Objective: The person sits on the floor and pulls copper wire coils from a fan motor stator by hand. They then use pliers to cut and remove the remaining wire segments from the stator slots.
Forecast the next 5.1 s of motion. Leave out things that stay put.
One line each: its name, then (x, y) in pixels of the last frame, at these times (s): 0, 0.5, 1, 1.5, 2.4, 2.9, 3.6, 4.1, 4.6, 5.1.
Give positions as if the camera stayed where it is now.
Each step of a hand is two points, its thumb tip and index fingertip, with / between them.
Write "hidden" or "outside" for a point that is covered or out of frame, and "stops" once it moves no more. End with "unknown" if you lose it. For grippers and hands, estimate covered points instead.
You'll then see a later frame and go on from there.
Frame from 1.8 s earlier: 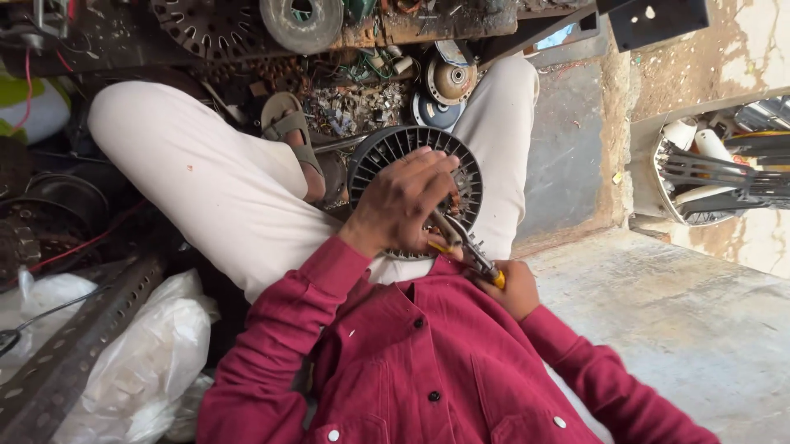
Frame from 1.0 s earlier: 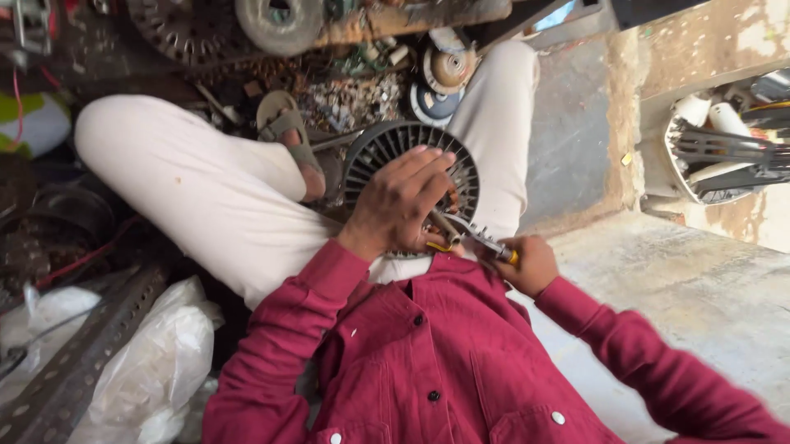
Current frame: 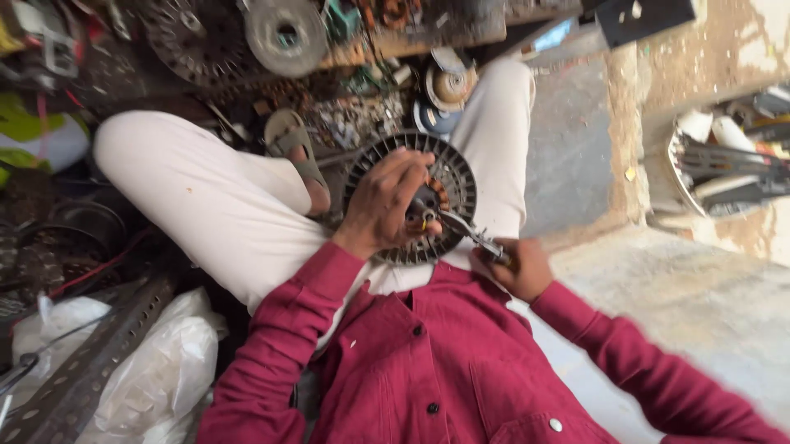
yellow-handled cutting pliers: (486, 245) (513, 255) (504, 240) (497, 229) (501, 241) (500, 243) (490, 238) (505, 263) (496, 237) (488, 231)
left hand: (444, 228)/(430, 159) (445, 218)/(413, 158) (447, 227)/(436, 148) (446, 225)/(433, 166) (455, 240)/(442, 167) (449, 230)/(442, 162) (444, 222)/(441, 156) (439, 220)/(413, 158) (438, 219)/(429, 155) (441, 219)/(426, 170)
right hand: (483, 256)/(487, 250) (512, 278)/(526, 272) (506, 260)/(517, 253) (498, 244)/(521, 242) (495, 265)/(522, 263) (497, 260)/(510, 256) (493, 252)/(493, 239) (508, 283)/(512, 267) (503, 258)/(511, 248) (492, 254)/(499, 238)

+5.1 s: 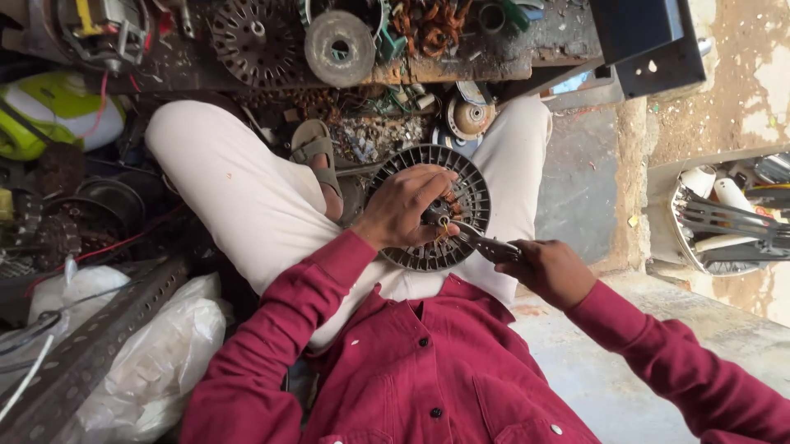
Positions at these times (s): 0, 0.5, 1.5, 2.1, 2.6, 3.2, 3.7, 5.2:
yellow-handled cutting pliers: (497, 250) (510, 258) (501, 258) (519, 273) (516, 259) (501, 254) (504, 256) (500, 263)
left hand: (457, 232)/(444, 187) (456, 247)/(448, 198) (455, 241)/(454, 184) (451, 232)/(431, 165) (450, 232)/(442, 166) (451, 233)/(442, 171) stops
right hand: (501, 272)/(508, 257) (529, 287)/(512, 272) (497, 276)/(520, 280) (521, 292)/(532, 277) (527, 287)/(535, 272) (511, 268)/(523, 254) (507, 286)/(520, 277) (494, 275)/(497, 266)

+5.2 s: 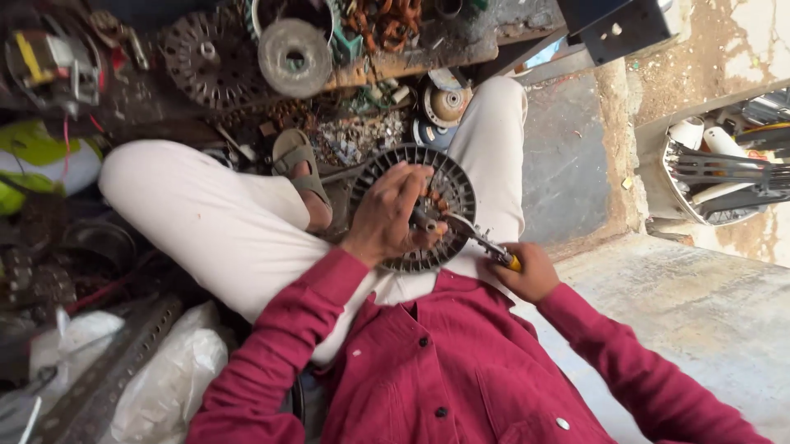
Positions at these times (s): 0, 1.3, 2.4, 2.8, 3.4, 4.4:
yellow-handled cutting pliers: (494, 250) (521, 248) (505, 250) (497, 254) (495, 248) (487, 241)
right hand: (489, 264)/(492, 254) (534, 276)/(551, 269) (524, 277)/(506, 255) (496, 285)/(514, 270) (492, 266)/(499, 264) (500, 255)/(513, 250)

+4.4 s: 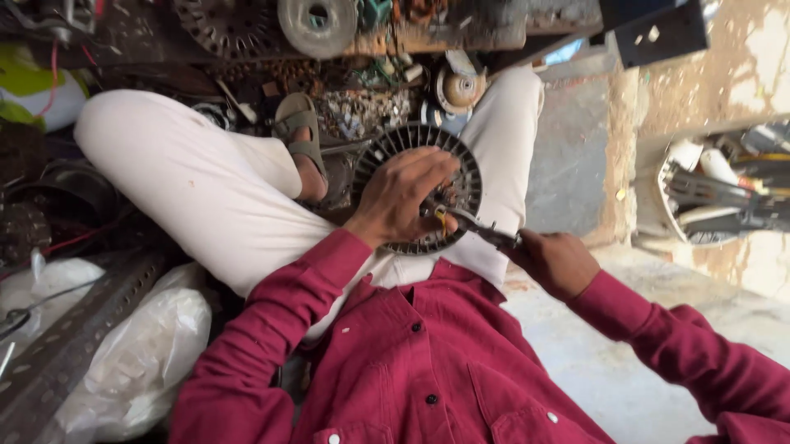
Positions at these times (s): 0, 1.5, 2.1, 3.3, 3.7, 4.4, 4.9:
yellow-handled cutting pliers: (496, 237) (497, 256) (507, 245) (500, 246) (508, 238) (505, 248) (503, 249)
left hand: (456, 227)/(454, 163) (474, 262)/(459, 184) (460, 237)/(452, 163) (450, 226)/(434, 163) (453, 236)/(444, 163) (473, 245)/(463, 162) (459, 236)/(459, 161)
right hand: (508, 253)/(521, 249) (486, 268)/(501, 263) (491, 260)/(507, 257) (509, 257)/(519, 245) (521, 263)/(510, 225) (494, 264)/(507, 261) (503, 269)/(513, 270)

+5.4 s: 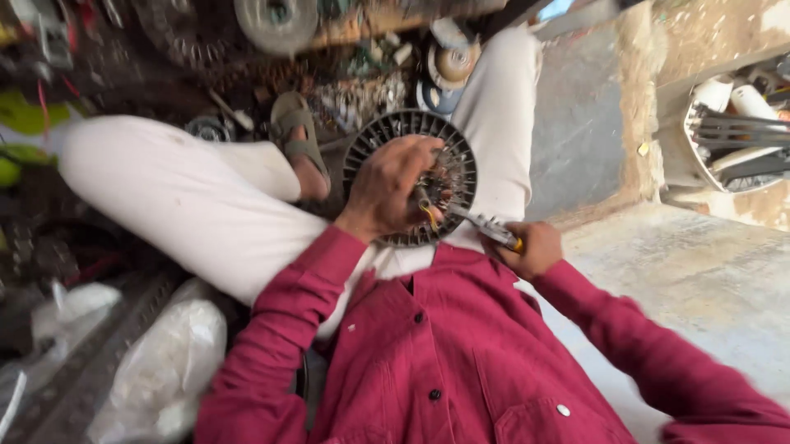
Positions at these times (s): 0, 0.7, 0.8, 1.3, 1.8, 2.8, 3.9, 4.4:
fan motor stator with copper coils: (415, 181) (419, 183) (417, 185) (415, 186) (413, 187) (407, 192) (399, 185) (397, 192)
yellow-handled cutting pliers: (495, 232) (514, 241) (510, 237) (504, 225) (498, 223) (493, 224) (490, 201) (485, 211)
left hand: (446, 218)/(439, 153) (448, 218)/(418, 145) (447, 221)/(428, 143) (439, 228)/(436, 151) (441, 224)/(440, 162) (440, 227)/(434, 162) (425, 216)/(413, 150) (425, 223)/(421, 158)
right hand: (486, 248)/(500, 242) (521, 262)/(534, 252) (521, 258)/(537, 252) (512, 244)/(528, 238) (509, 242)/(515, 225) (498, 239)/(509, 228) (508, 216)/(514, 203) (496, 224)/(513, 216)

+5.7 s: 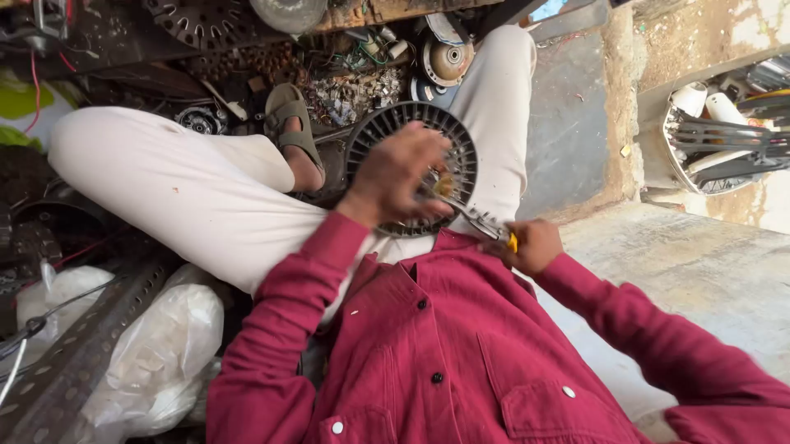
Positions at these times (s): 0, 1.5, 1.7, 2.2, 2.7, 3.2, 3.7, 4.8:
yellow-handled cutting pliers: (491, 229) (477, 207) (483, 211) (497, 219) (495, 218) (495, 212) (503, 214) (494, 210)
left hand: (450, 218)/(444, 141) (433, 194)/(422, 133) (434, 198)/(423, 134) (435, 207)/(427, 138) (444, 213)/(428, 134) (435, 192)/(416, 127) (429, 201)/(413, 120) (431, 217)/(427, 145)
right hand: (485, 253)/(498, 239) (481, 216)/(504, 215) (486, 220)/(508, 220) (525, 248)/(507, 239) (490, 247)/(517, 242) (489, 231)/(501, 226) (510, 234)/(523, 224) (506, 230)/(505, 206)

